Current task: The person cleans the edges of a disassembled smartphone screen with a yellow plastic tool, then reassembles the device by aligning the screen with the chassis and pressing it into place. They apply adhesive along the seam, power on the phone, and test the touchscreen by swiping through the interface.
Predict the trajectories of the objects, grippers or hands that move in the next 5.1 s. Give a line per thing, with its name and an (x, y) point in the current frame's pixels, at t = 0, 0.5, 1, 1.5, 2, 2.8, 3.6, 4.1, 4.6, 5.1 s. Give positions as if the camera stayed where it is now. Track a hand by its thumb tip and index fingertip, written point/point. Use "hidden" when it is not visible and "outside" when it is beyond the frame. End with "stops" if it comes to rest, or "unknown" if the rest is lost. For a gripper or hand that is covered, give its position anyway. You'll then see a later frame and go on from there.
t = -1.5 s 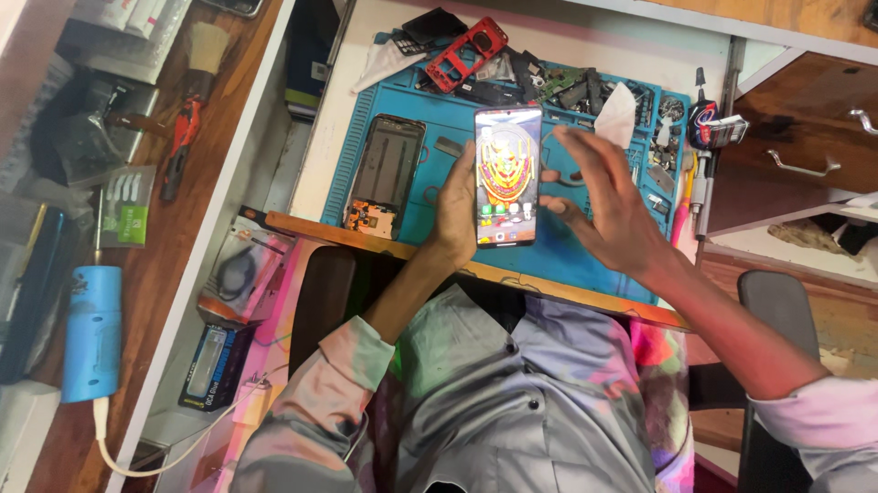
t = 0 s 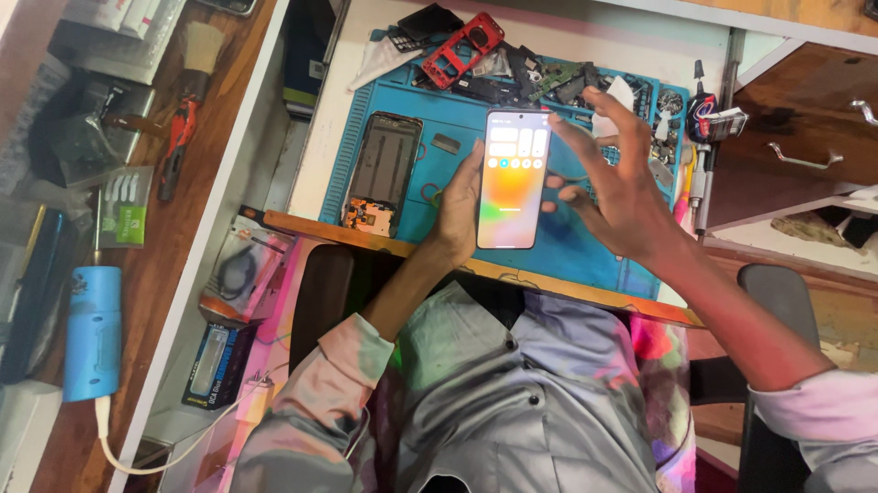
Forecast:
left hand: (476, 141)/(540, 147) (473, 139)/(534, 138) (464, 137)/(522, 136) (472, 138)/(530, 138) (475, 139)/(537, 142) (477, 137)/(542, 143) stops
right hand: (553, 190)/(553, 127) (554, 199)/(552, 129) (536, 232)/(528, 190) (541, 201)/(571, 120) (534, 212)/(560, 128) (532, 215)/(562, 132) (534, 207)/(563, 129) (531, 213)/(561, 130) (528, 217)/(562, 127) (531, 214)/(567, 122)

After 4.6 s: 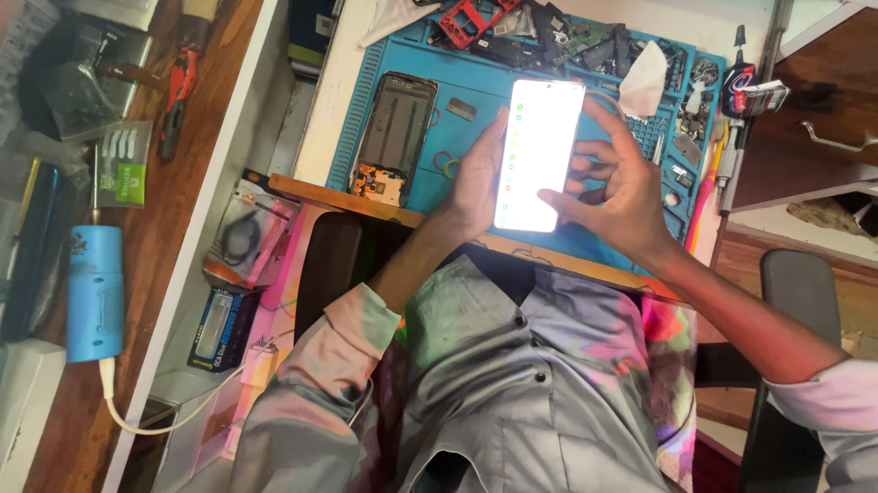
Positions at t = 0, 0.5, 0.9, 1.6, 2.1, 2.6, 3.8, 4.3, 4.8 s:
right hand: (546, 196)/(588, 100) (548, 193)/(594, 95) (555, 183)/(598, 93) (563, 172)/(597, 97) (560, 172)/(598, 97) (566, 168)/(601, 103) (547, 199)/(593, 94) (553, 186)/(596, 93) (544, 201)/(592, 92)

